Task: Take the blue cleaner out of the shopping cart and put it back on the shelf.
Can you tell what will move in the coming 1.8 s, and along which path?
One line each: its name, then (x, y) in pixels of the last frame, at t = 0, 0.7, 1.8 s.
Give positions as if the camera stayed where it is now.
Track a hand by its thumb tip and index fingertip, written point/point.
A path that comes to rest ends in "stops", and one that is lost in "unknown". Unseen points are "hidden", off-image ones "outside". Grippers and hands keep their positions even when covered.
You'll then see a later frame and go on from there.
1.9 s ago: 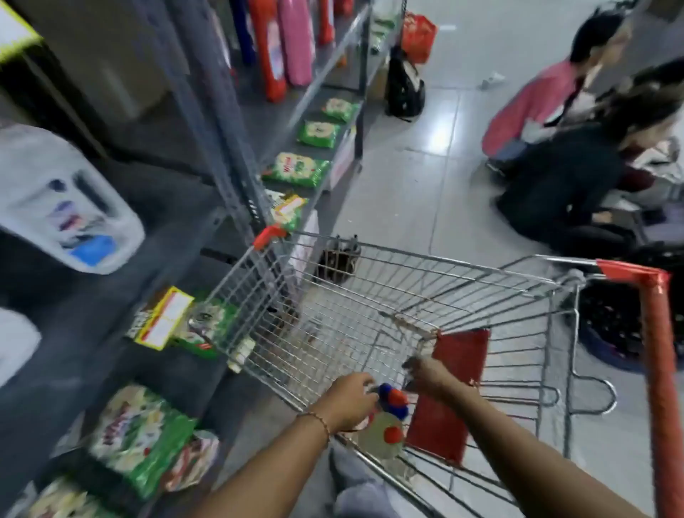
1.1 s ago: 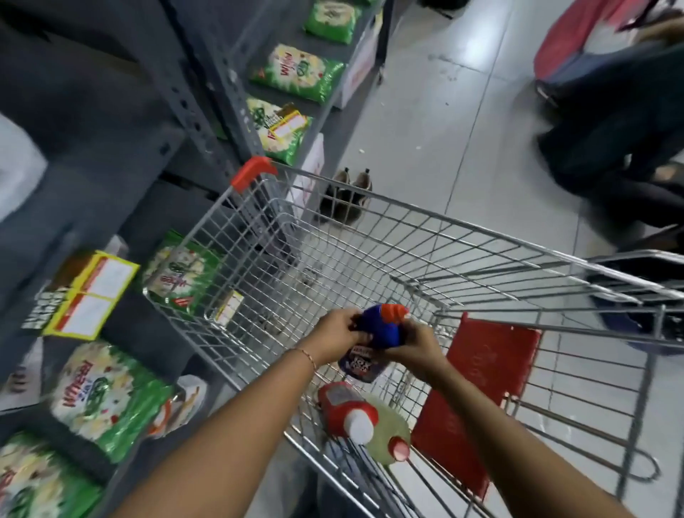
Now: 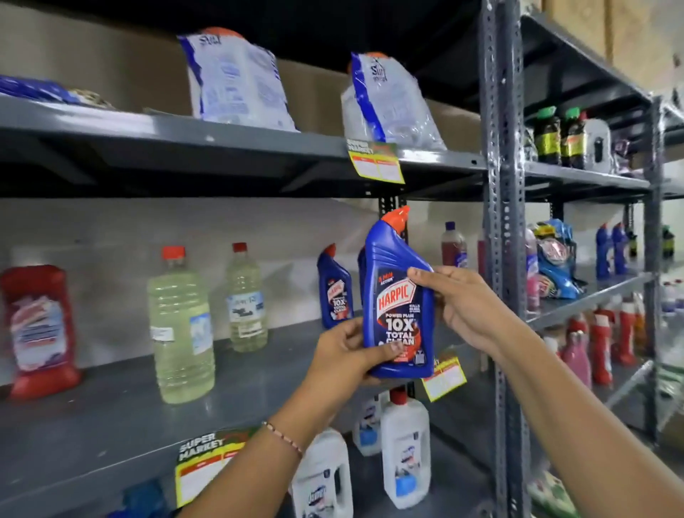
blue Harpic toilet cleaner bottle: (398, 304) (349, 311) (384, 333)
red Harpic bathroom cleaner bottle: hidden (347, 335) outside
left hand: (402, 353)/(387, 329) (358, 349)/(338, 326) (442, 433)/(446, 419)
right hand: (408, 278)/(403, 281) (344, 321)/(349, 308) outside/(519, 500)

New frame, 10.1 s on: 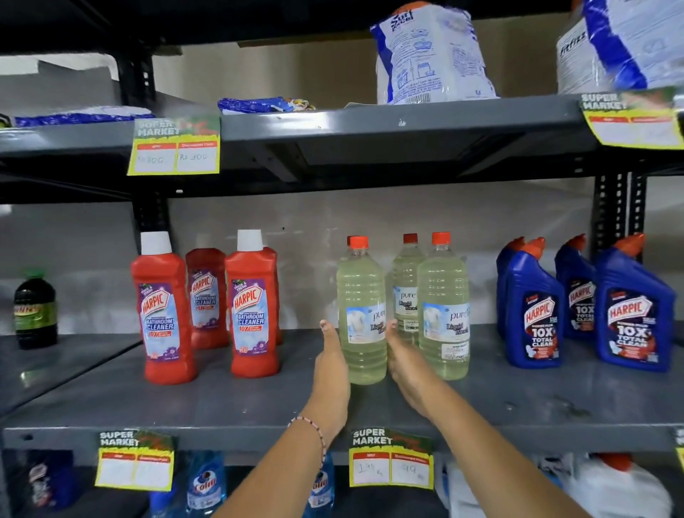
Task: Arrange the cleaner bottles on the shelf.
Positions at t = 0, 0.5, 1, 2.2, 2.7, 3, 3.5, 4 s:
red Harpic bathroom cleaner bottle: (252, 309) (252, 309) (252, 309) (252, 309) (252, 309) (244, 309) (223, 311) (230, 309)
transparent liquid bleach bottle: (444, 310) (444, 310) (444, 309) (418, 308) stops
red Harpic bathroom cleaner bottle: (164, 313) (164, 313) (164, 313) (164, 313) (166, 313) (172, 313) (178, 311) (178, 309)
left hand: (326, 318)/(365, 335) (333, 311)/(358, 331) (384, 371)/(370, 347) (374, 379)/(366, 349) (181, 371)/(146, 329) (175, 376)/(177, 346) (178, 373)/(181, 346) (179, 370)/(180, 345)
right hand: (385, 315)/(371, 327) (365, 351)/(370, 348) (450, 368)/(476, 334) (404, 361)/(419, 346) (261, 381)/(288, 347) (240, 372)/(257, 349) (221, 372)/(238, 347) (225, 372)/(249, 348)

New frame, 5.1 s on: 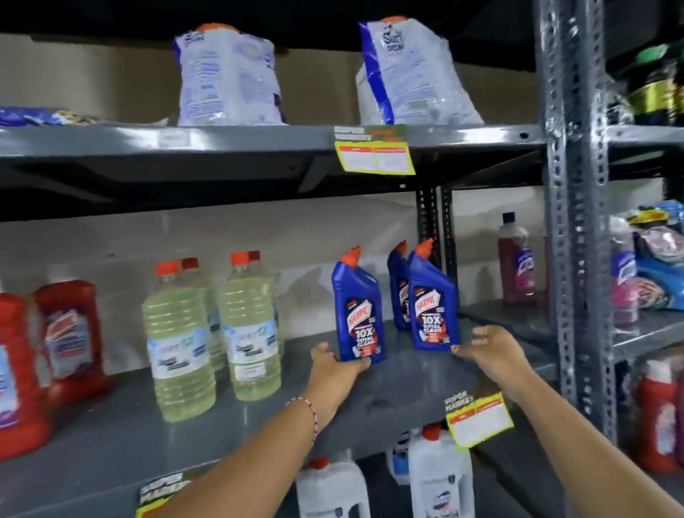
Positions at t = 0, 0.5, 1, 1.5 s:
blue Harpic toilet cleaner bottle: (359, 312) (374, 311) (385, 309) (386, 310)
left hand: (371, 363)/(330, 346) (391, 350)/(376, 338) (402, 349)/(384, 332) (409, 359)/(366, 340)
right hand: (444, 352)/(470, 341) (437, 341)/(435, 329) (442, 338)/(433, 327) (446, 338)/(442, 315)

